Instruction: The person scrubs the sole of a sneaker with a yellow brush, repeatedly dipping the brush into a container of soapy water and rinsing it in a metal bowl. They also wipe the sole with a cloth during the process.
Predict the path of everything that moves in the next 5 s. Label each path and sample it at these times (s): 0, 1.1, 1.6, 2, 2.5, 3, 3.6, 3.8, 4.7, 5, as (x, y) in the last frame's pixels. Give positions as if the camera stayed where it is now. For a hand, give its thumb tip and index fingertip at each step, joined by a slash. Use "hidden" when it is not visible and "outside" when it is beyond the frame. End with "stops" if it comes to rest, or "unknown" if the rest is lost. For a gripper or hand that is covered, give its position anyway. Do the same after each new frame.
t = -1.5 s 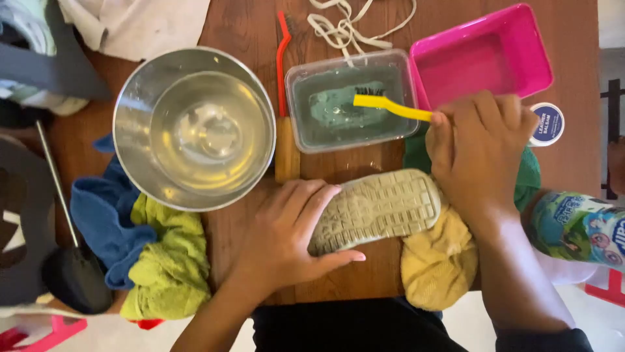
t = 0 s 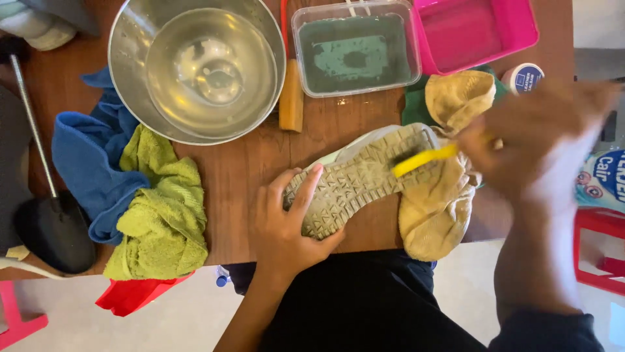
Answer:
yellow brush: (449, 151) (402, 164) (399, 190) (405, 184) (390, 191) (472, 146) (456, 182) (450, 165) (480, 165) (500, 148)
left hand: (342, 217)/(319, 170) (339, 219)/(316, 172) (347, 221)/(319, 169) (344, 218)/(314, 169) (344, 219)/(314, 171) (341, 221)/(315, 173) (389, 208)/(362, 147) (380, 191)/(385, 130) (376, 195)/(359, 141) (374, 195)/(360, 141)
right hand: (500, 122)/(507, 156) (408, 124)/(437, 155) (390, 165)/(414, 194) (414, 153)/(434, 180) (375, 168)/(404, 199) (511, 116)/(521, 156) (429, 159)/(462, 167) (410, 157)/(454, 164) (441, 152)/(457, 189) (464, 139)/(475, 175)

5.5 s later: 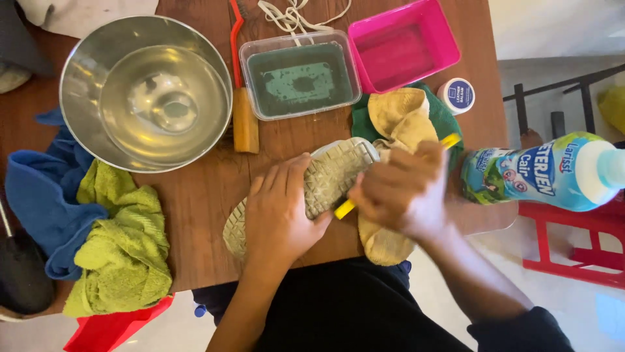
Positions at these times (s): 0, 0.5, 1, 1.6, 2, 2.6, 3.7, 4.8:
white sneaker with beige treaded sole: (305, 193) (307, 193) (304, 192) (307, 189) (308, 191) (289, 204) (284, 211) (284, 208)
yellow brush: (395, 178) (439, 143) (406, 155) (385, 110) (384, 114) (406, 126) (382, 135) (386, 130)
left hand: (326, 210)/(310, 162) (341, 201)/(310, 165) (339, 204)/(309, 165) (340, 194)/(307, 158) (342, 197)/(308, 159) (312, 227)/(298, 167) (337, 221)/(322, 168) (337, 214)/(318, 167)
right hand: (363, 172)/(378, 199) (407, 132)/(421, 163) (376, 149)/(390, 168) (367, 117)/(379, 139) (369, 130)/(376, 146) (371, 128)/(392, 152) (360, 136)/(379, 157) (360, 125)/(370, 152)

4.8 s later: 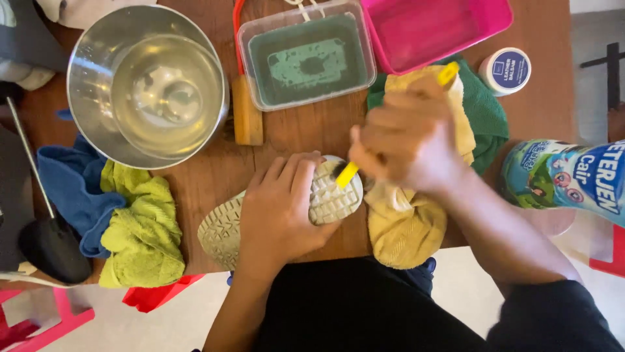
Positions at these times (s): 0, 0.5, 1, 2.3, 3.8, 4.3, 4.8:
white sneaker with beige treaded sole: (281, 208) (279, 211) (271, 213) (330, 140) (336, 173) (336, 175) (325, 175)
yellow brush: (394, 127) (397, 143) (400, 123) (328, 58) (401, 89) (405, 112) (346, 162)
left hand: (340, 216)/(319, 165) (348, 213)/(320, 165) (305, 257)/(260, 175) (323, 172)/(288, 130) (327, 219)/(284, 174) stops
right hand: (361, 122)/(377, 151) (373, 144)/(396, 172) (382, 140)/(389, 122) (350, 69)/(328, 52) (387, 54)/(420, 89) (391, 78)/(411, 120) (291, 155)/(342, 179)

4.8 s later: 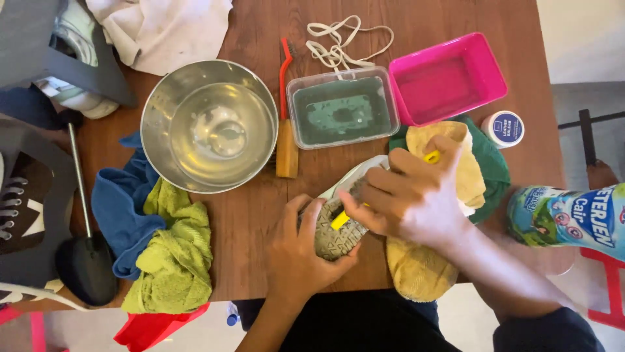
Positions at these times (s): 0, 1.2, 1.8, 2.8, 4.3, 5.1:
yellow brush: (385, 190) (392, 177) (377, 201) (365, 217) (378, 191) (404, 159)
left hand: (356, 242)/(321, 203) (324, 232)/(317, 202) (311, 218)/(315, 205) (316, 209)/(310, 205) (296, 216)/(309, 206) (295, 218)/(309, 202)
right hand: (338, 182)/(381, 204) (372, 180)/(373, 206) (344, 219)/(362, 231) (335, 229)/(348, 235) (357, 191)/(368, 214) (379, 153)/(380, 184)

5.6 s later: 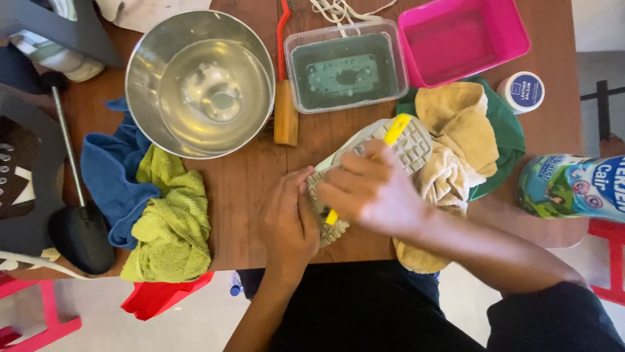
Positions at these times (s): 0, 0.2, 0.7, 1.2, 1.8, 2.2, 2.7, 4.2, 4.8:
white sneaker with beige treaded sole: (365, 171) (356, 170) (355, 189) (243, 174) (296, 229) (305, 216) (309, 220) (326, 165) (325, 166)
yellow brush: (367, 170) (413, 129) (447, 124) (361, 194) (361, 152) (363, 144) (353, 142) (377, 79) (376, 79)
left hand: (298, 182)/(313, 175) (295, 181)/(311, 172) (338, 203)/(305, 191) (269, 252)/(236, 235) (307, 284)/(291, 290) (324, 248)/(271, 244) (318, 240)/(293, 206) (369, 198)/(343, 122) (362, 207)/(343, 121)
right hand: (329, 180)/(338, 200) (378, 133)/(379, 154) (470, 149)/(437, 122) (334, 251)/(335, 200) (350, 193)/(331, 180) (351, 184)/(380, 160) (340, 196)/(340, 167) (378, 75)/(379, 81) (374, 79)/(377, 84)

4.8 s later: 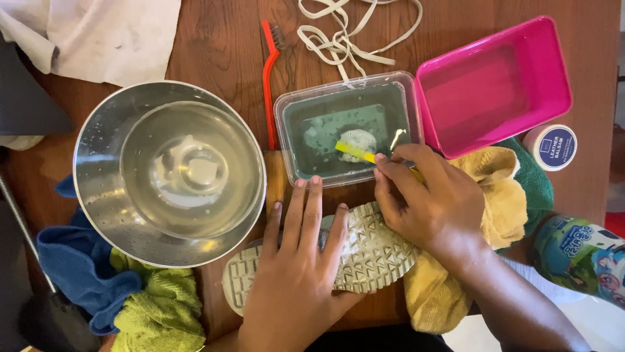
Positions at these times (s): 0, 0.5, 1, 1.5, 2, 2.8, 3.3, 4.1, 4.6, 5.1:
white sneaker with beige treaded sole: (322, 256) (322, 257) (321, 259) (323, 259) (327, 264) (317, 275) (307, 268) (311, 277) (314, 278) (309, 277)
yellow brush: (383, 161) (384, 163) (386, 167) (391, 169) (398, 169) (419, 217) (374, 258) (397, 229) (414, 200) (389, 240)
left hand: (364, 298)/(343, 209) (370, 296)/(342, 212) (377, 292)/(343, 212) (379, 291)/(342, 212) (352, 300)/(341, 231) (340, 301)/(309, 243) (335, 299)/(307, 248) stops
right hand: (380, 162)/(384, 167) (380, 165)/(383, 165) (374, 168)/(380, 166) (373, 165)/(385, 169) (394, 168)/(398, 163) (397, 204)/(415, 230) (351, 248)/(365, 268) (371, 221)/(382, 243) (374, 201)/(381, 222) (361, 231)/(378, 254)

